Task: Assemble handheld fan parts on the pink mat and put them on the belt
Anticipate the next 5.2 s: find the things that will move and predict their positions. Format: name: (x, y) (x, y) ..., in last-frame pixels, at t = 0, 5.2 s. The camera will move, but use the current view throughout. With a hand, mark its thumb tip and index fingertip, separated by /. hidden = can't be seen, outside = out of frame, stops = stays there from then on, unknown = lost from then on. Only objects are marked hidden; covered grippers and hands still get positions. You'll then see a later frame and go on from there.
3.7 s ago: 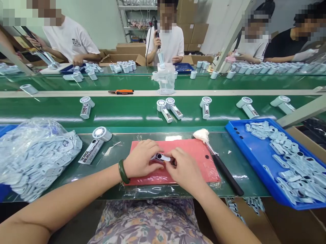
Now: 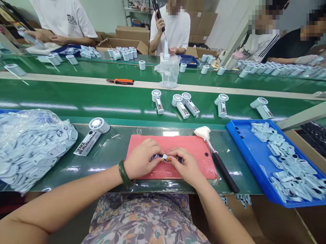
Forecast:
light blue handheld fan: (92, 136) outside
left hand: (162, 157)/(163, 158) outside

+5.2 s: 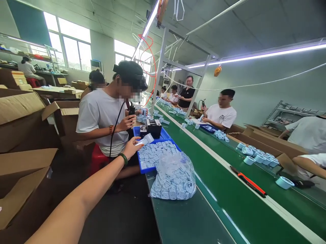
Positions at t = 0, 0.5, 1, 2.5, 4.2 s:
light blue handheld fan: (145, 140) outside outside outside outside
left hand: (147, 144)/(142, 139) outside outside outside outside

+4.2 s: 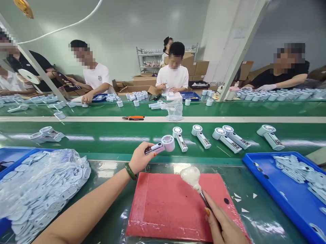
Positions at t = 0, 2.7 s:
left hand: (154, 156)/(155, 150) outside

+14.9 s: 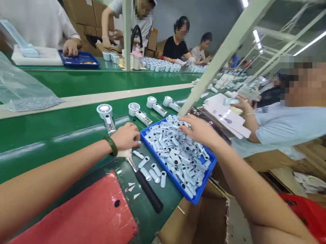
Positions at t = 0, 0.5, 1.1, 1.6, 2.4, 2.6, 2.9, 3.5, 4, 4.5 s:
handful of light blue handle covers: (151, 171) (151, 171) (151, 171) (151, 171) (147, 167) (149, 169) (166, 149) hidden hidden hidden
light blue fan handle cover: hidden hidden hidden hidden hidden hidden (157, 184) (162, 186) (190, 205) outside
left hand: (137, 143)/(135, 142) (171, 127)/(173, 120) (180, 129)/(179, 128) (154, 150)/(154, 140) (147, 171)/(152, 165) (148, 173)/(153, 168) (164, 154)/(167, 146) (155, 181)/(155, 178) (182, 151)/(179, 141) (225, 224)/(215, 201)
right hand: (178, 125)/(175, 118) (190, 155)/(183, 145) (186, 146)/(181, 136) (202, 165)/(196, 154) (151, 175)/(155, 160) (151, 178)/(155, 158) (171, 156)/(167, 140) (198, 163)/(197, 159) (195, 162)/(195, 159) (230, 226)/(208, 201)

